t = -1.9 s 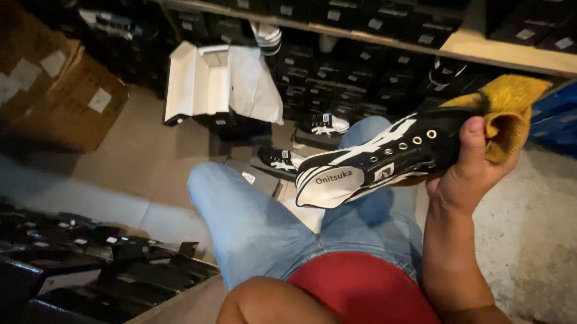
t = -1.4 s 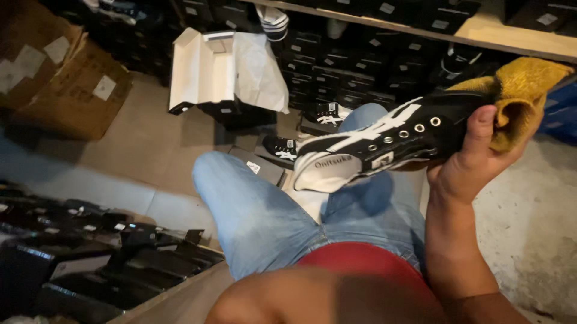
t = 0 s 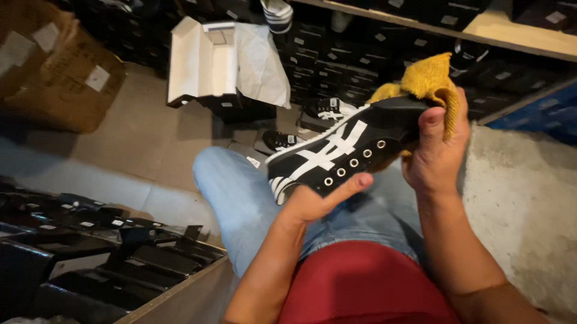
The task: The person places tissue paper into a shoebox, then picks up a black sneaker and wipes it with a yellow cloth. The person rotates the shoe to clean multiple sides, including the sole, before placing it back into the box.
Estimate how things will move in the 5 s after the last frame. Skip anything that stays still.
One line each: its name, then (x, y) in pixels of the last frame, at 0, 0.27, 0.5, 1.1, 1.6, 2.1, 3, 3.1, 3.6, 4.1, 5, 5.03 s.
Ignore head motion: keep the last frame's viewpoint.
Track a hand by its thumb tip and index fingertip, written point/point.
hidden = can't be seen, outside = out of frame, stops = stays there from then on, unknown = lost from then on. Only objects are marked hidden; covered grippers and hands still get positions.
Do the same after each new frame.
black sneaker with white stripes: (347, 151) (374, 128) (361, 116) (362, 110) (349, 117) (364, 118) (372, 139) (363, 130) (336, 136) (348, 144) (327, 142) (327, 148)
yellow cloth: (427, 86) (470, 75) (460, 68) (456, 18) (401, 30) (426, 20) (480, 65) (473, 49) (453, 93) (461, 95) (432, 85) (422, 87)
left hand: (369, 182)/(367, 144) (367, 187)/(362, 170) (368, 175)/(345, 151) (356, 187)/(356, 143) (330, 152)/(341, 133) (346, 157)/(360, 134) (372, 195)/(376, 152) (376, 185)/(377, 148) (401, 210)/(379, 127) (391, 201)/(384, 143) (375, 203)/(370, 135) (381, 199)/(375, 134)
right hand: (438, 114)/(436, 90) (474, 88)/(469, 89) (467, 87)/(463, 75) (484, 37)/(457, 34) (415, 48)/(397, 43) (448, 39)/(429, 27) (490, 101)/(488, 71) (485, 90)/(479, 57) (469, 101)/(492, 70) (470, 108)/(481, 78) (426, 97)/(441, 81) (416, 100)/(429, 87)

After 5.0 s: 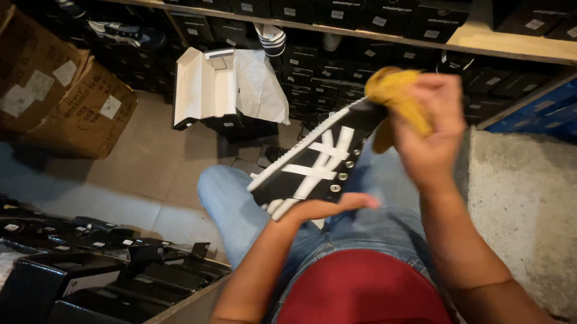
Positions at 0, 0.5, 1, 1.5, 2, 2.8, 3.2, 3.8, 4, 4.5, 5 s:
black sneaker with white stripes: (317, 159) (311, 154) (320, 145) (317, 134) (297, 123) (267, 98) (322, 70) (274, 84) (267, 80) (275, 88) (290, 81)
yellow cloth: (397, 99) (358, 129) (415, 83) (350, 110) (324, 137) (336, 171) (351, 175) (322, 110) (314, 125) (315, 131) (313, 94)
left hand: (372, 206)/(362, 144) (360, 164)/(344, 131) (337, 188)/(351, 176) (269, 134)/(311, 113) (247, 145)/(281, 116) (216, 122)/(243, 85) (317, 117)/(316, 105) (309, 131)/(321, 136) (293, 137)/(303, 150) (289, 142)/(297, 161) (319, 149)/(314, 160)
right hand: (393, 111)/(403, 99) (362, 144)/(357, 134) (420, 95)/(417, 81) (360, 130)/(358, 114) (333, 161)/(333, 126) (358, 154)/(327, 149) (369, 118)/(335, 116) (325, 146)/(320, 115) (320, 162)/(310, 136) (320, 167)/(305, 140) (322, 135)/(309, 101)

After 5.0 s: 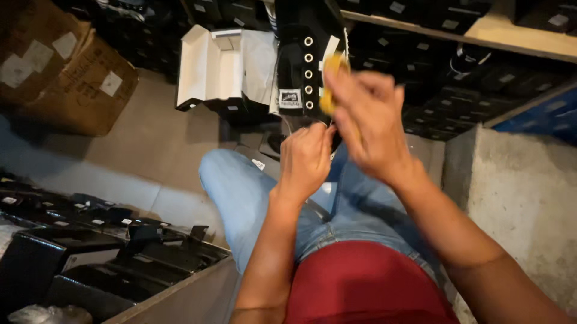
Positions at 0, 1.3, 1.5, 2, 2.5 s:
black sneaker with white stripes: (307, 65) (310, 100) (316, 96) (307, 91) (298, 98)
yellow cloth: (333, 79) (328, 128) (326, 138) (321, 106) (340, 130)
left hand: (331, 139)/(325, 149) (306, 107)/(316, 106) (294, 105)/(307, 100) (301, 112)/(312, 99) (268, 102)/(272, 85)
right hand: (339, 123)/(328, 86) (338, 139)/(340, 105) (335, 158)/(333, 130) (333, 136)/(329, 103) (340, 152)/(339, 124)

